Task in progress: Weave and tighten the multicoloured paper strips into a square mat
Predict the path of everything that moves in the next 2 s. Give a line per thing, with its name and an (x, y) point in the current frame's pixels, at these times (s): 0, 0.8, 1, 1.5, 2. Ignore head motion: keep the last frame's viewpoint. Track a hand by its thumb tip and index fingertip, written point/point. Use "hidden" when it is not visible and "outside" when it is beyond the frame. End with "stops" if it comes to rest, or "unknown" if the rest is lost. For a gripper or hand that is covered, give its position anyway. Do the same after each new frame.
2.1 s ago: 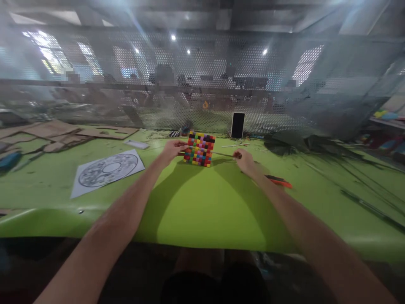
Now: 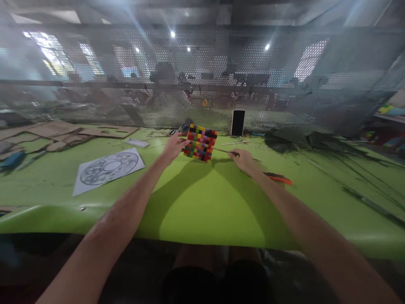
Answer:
left hand: (192, 141)/(187, 138) (200, 153)/(198, 147) stops

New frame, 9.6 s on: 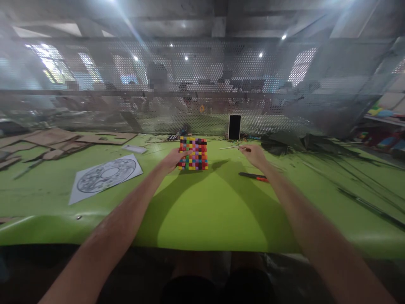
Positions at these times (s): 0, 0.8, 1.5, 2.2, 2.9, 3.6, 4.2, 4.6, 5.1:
multicoloured woven paper mat: (193, 154) (193, 152) (200, 155) (196, 152) (199, 151) (198, 151) (202, 153) stops
thin wooden stick: (232, 148) (222, 150) (218, 155) (217, 153) (218, 155) (217, 154) (215, 155) stops
left hand: (195, 151)/(193, 152) (196, 155)/(193, 151) (202, 157)/(201, 154) (200, 155)/(194, 151) (201, 156)/(196, 151) (202, 154)/(197, 150) (207, 158)/(202, 153) stops
right hand: (240, 149)/(239, 149) (232, 150)/(234, 152) (225, 153)/(227, 156) (228, 151)/(231, 155) (223, 152)/(230, 161) (223, 150)/(229, 161) (220, 153)/(225, 161) stops

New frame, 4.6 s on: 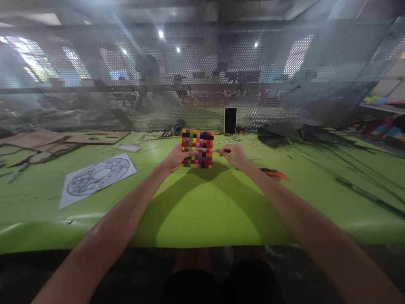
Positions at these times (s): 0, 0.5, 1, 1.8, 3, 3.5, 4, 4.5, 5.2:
multicoloured woven paper mat: (197, 149) (198, 148) (199, 150) (204, 150) (204, 152) (204, 153) (205, 161) (200, 177) (198, 196)
thin wooden stick: (210, 150) (208, 150) (207, 151) (208, 149) (206, 151) (206, 152) (204, 150) (221, 158) (193, 162)
orange utility knife: (269, 172) (269, 172) (269, 172) (269, 172) (269, 172) (269, 172) (269, 172) (256, 168) (241, 162)
left hand: (200, 153)/(198, 147) (201, 153)/(199, 147) (201, 154)/(200, 149) (192, 149)/(191, 150) (197, 150)/(195, 152) (198, 151)/(197, 149) (199, 155)/(198, 146) (196, 180)/(197, 175) (196, 199)/(205, 187)
right hand: (215, 148)/(220, 157) (215, 148)/(222, 156) (214, 150)/(220, 157) (219, 147)/(223, 153) (217, 152)/(220, 157) (217, 154)/(220, 157) (217, 158)/(220, 162) (252, 171)/(249, 167) (236, 166)/(231, 163)

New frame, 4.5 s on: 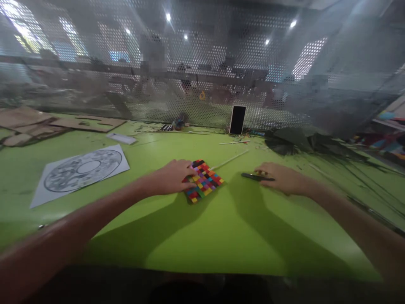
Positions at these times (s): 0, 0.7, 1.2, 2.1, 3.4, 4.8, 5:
multicoloured woven paper mat: (201, 181) (198, 204) (198, 211) stops
thin wooden stick: (227, 162) (195, 164) (164, 172) (165, 174) stops
orange utility knife: (265, 177) (251, 171) (241, 190) (236, 191) (230, 197) stops
left hand: (197, 185)/(197, 178) (196, 208)/(207, 195) (202, 206)/(208, 203) (198, 198)/(201, 204) (202, 198)/(206, 200) stops
right hand: (258, 180)/(254, 174) (243, 174)/(236, 168) (237, 196)/(225, 192) (232, 199)/(220, 201) (227, 202)/(215, 201) stops

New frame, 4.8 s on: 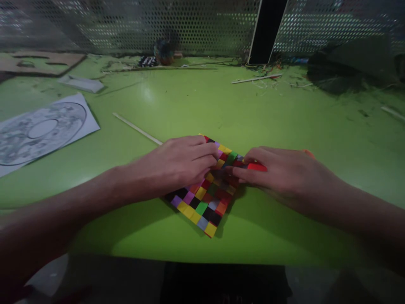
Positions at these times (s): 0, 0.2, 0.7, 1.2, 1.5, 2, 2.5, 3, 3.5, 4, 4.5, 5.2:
thin wooden stick: (151, 138) (151, 138) (149, 139) (149, 139) (151, 139) (154, 143) (154, 142) (154, 143) (156, 143) (159, 144) (159, 145) (143, 132)
orange utility knife: (257, 168) (254, 169) (256, 173) (252, 174) (255, 174) (267, 165) (259, 173) (257, 177) (256, 177) (255, 177) (255, 176) (268, 146)
left hand: (213, 167)/(216, 167) (213, 168)/(216, 167) (212, 167)/(214, 167) (211, 169)/(214, 169) (212, 170)/(212, 170) (213, 172)/(213, 173) (212, 172)/(214, 174) (212, 174)/(215, 176) (207, 175)/(214, 175) (203, 174)/(213, 178) (204, 172)/(212, 175) (198, 152)/(201, 151)
right hand: (251, 171)/(229, 169) (249, 174)/(230, 171) (251, 175)/(234, 173) (252, 175)/(235, 172) (250, 176)/(237, 171) (255, 170)/(243, 165) (251, 179)/(235, 175) (250, 178)/(237, 176) (245, 177)/(245, 178) (238, 178)/(245, 181) (238, 176)/(246, 179) (257, 146)/(245, 137)

